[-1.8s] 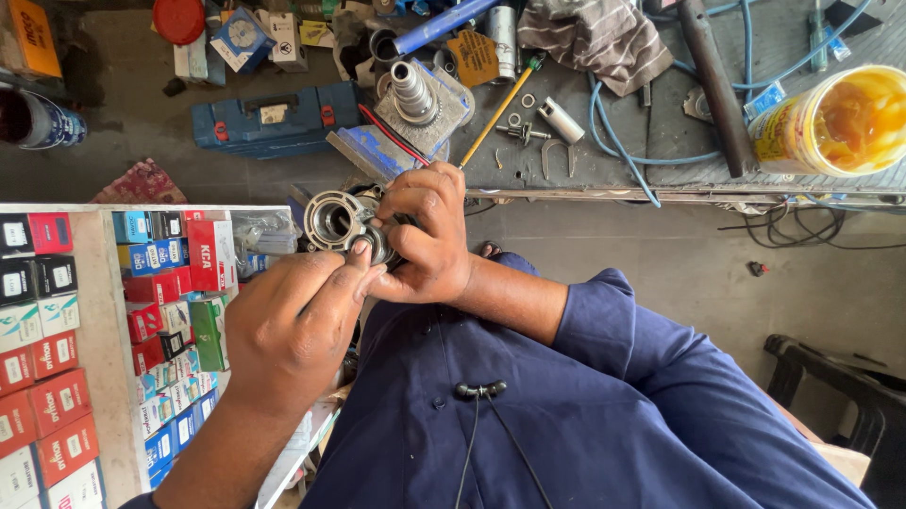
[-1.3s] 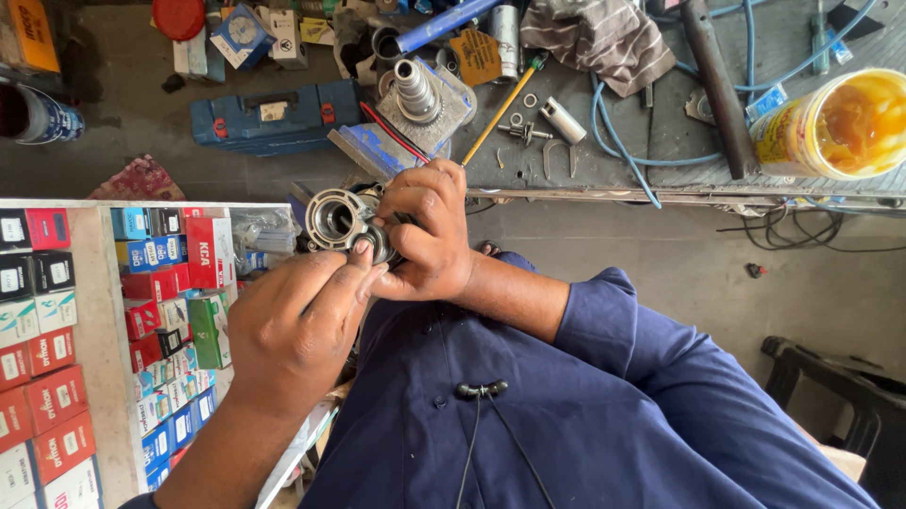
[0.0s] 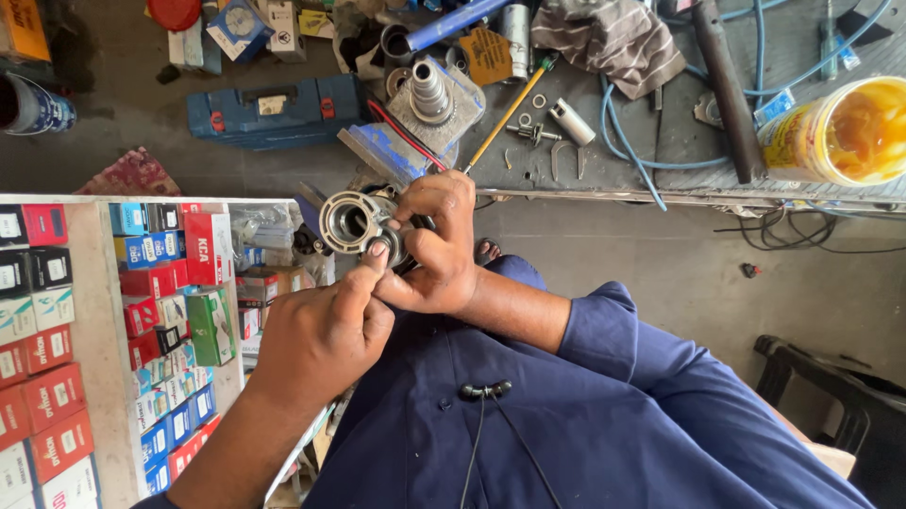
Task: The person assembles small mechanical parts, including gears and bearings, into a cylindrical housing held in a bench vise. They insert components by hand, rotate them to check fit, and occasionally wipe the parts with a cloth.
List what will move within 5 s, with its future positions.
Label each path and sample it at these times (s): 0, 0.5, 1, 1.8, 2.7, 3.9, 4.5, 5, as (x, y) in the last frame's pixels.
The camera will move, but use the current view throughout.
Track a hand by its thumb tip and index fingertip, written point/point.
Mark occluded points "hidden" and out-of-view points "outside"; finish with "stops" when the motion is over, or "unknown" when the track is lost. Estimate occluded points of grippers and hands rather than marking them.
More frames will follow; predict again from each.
small steel bearing and gear assembly: (384, 247) (384, 249) (386, 250) (401, 247) (400, 246) (397, 245) (398, 251) (401, 257)
left hand: (368, 290)/(377, 250) (382, 283)/(379, 255) (400, 306)/(377, 249) (399, 306)/(395, 247) (395, 304)/(394, 244) (373, 305)/(389, 247) (364, 257)/(357, 229) (370, 226)/(376, 211)
right hand: (366, 254)/(408, 245) (366, 254)/(403, 238) (373, 249)/(413, 251) (386, 248)/(424, 245) (385, 250)/(424, 244) (383, 257)/(420, 242) (382, 257)/(412, 244) (384, 265)/(403, 233)

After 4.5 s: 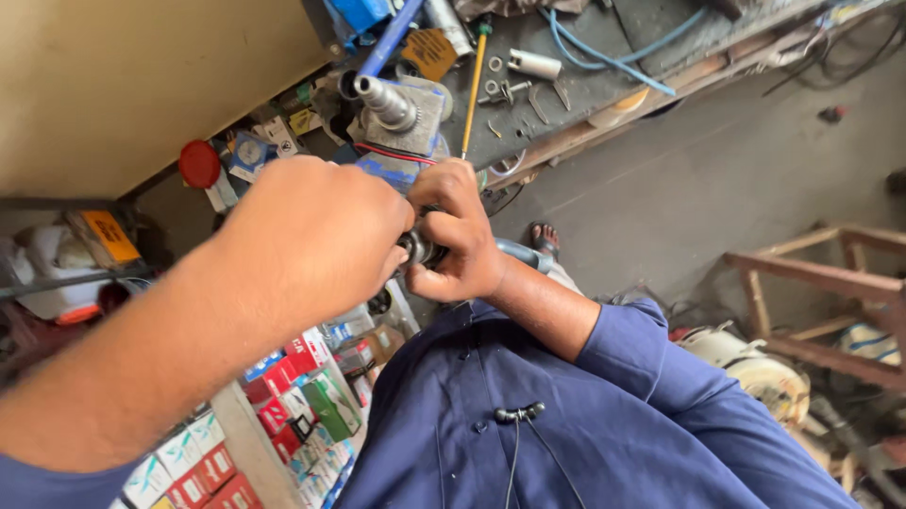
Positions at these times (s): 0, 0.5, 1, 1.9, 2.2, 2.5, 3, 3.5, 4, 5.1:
left hand: (387, 266)/(371, 245) (379, 238)/(378, 222) (402, 257)/(411, 245) (415, 285)/(397, 266) (409, 322)/(395, 318) (421, 308)/(414, 303) (393, 328)/(391, 325) (460, 334)/(449, 324) (460, 336)/(448, 326) (404, 357)/(394, 348)
right hand: (408, 262)/(425, 237) (412, 268)/(412, 231) (408, 267)/(414, 228) (470, 266)/(454, 216) (685, 69)/outside outside outside (537, 246)/(434, 193) (526, 273)/(434, 201) (467, 310)/(407, 261)

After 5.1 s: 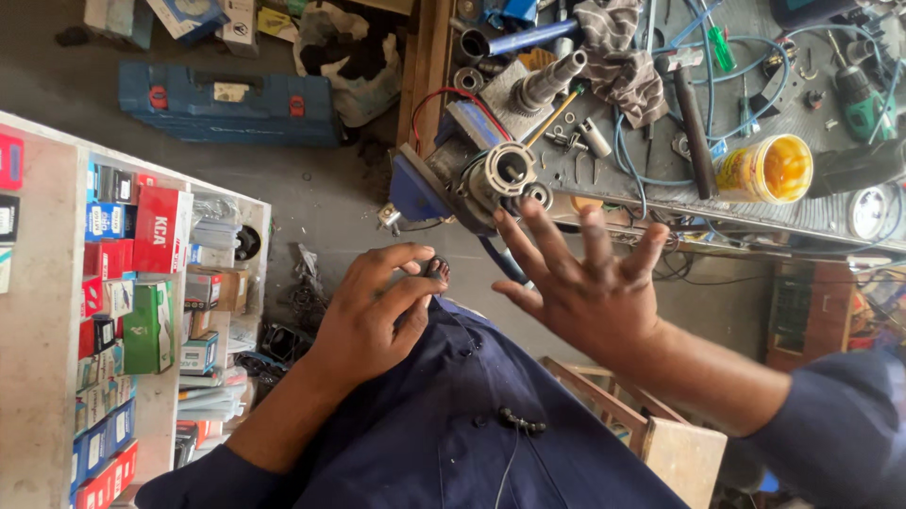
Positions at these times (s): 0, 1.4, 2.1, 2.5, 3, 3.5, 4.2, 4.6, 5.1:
left hand: (426, 299)/(436, 285) (375, 320)/(382, 309) (403, 324)/(415, 311) (400, 326)/(412, 316) (394, 335)/(410, 320) (425, 311)/(442, 290) (414, 320)/(430, 308) (420, 315)/(438, 303) (479, 299)/(495, 286)
right hand: (497, 287)/(503, 215) (464, 322)/(529, 226) (468, 298)/(538, 221) (449, 294)/(509, 230) (457, 305)/(496, 241) (474, 290)/(499, 222) (488, 287)/(501, 217) (505, 302)/(551, 229) (629, 89)/(684, 34)

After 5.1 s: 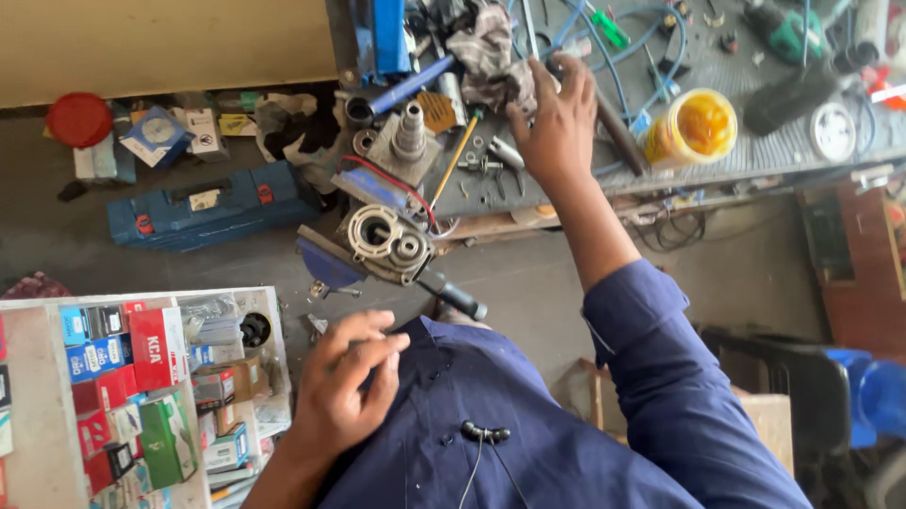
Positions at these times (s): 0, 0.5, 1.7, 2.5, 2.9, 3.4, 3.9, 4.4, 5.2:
striped grey cloth: (494, 64) (608, 88) (576, 203) (570, 284) (576, 302) (558, 225) (577, 42) (583, 51) (583, 51)
left hand: (394, 355)/(400, 340) (614, 244)/(587, 162) (638, 285)/(651, 234) (605, 322)/(573, 236) (581, 245)/(555, 237) (592, 328)/(590, 246) (410, 270)/(407, 247) (416, 278)/(418, 245) (410, 276)/(412, 240)
right hand: (504, 107)/(528, 45) (705, 67)/(635, 47) (624, 169)/(566, 177) (812, 200)/(638, 133) (720, 372)/(612, 199) (585, 217)/(552, 215) (536, 106)/(537, 82) (446, 234)/(431, 231) (424, 227)/(420, 224)

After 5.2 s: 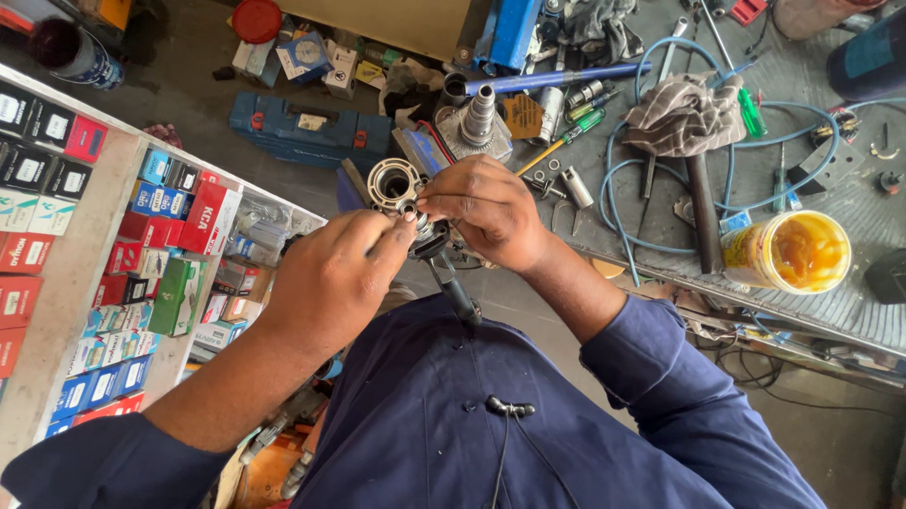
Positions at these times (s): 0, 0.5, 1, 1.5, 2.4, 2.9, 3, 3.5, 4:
left hand: (396, 249)/(411, 215) (404, 250)/(409, 225) (394, 247)/(408, 222) (415, 241)/(408, 220) (408, 235)/(412, 223) (408, 242)/(407, 231) (406, 241)/(408, 229) (395, 240)/(415, 214) (400, 233)/(407, 217)
right hand: (435, 212)/(426, 205) (429, 216)/(426, 202) (427, 217)/(427, 201) (429, 215)/(428, 201) (434, 218)/(433, 202) (421, 224)/(432, 211) (420, 222)/(429, 212) stops

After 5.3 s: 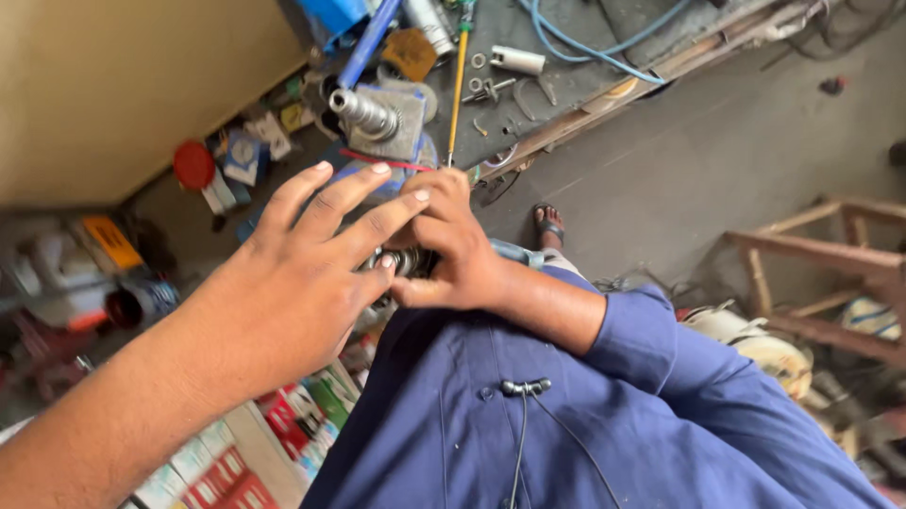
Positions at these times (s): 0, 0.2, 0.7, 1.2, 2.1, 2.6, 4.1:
left hand: (371, 312)/(384, 270) (369, 284)/(377, 264) (384, 267)/(416, 178) (379, 257)/(395, 145) (384, 262)/(412, 157) (385, 258)/(433, 167) (389, 258)/(438, 164)
right hand: (390, 279)/(392, 241) (384, 279)/(393, 248) (376, 272)/(387, 240) (373, 262)/(384, 226) (374, 263)/(385, 225) (378, 263)/(392, 223) (377, 278)/(386, 231)

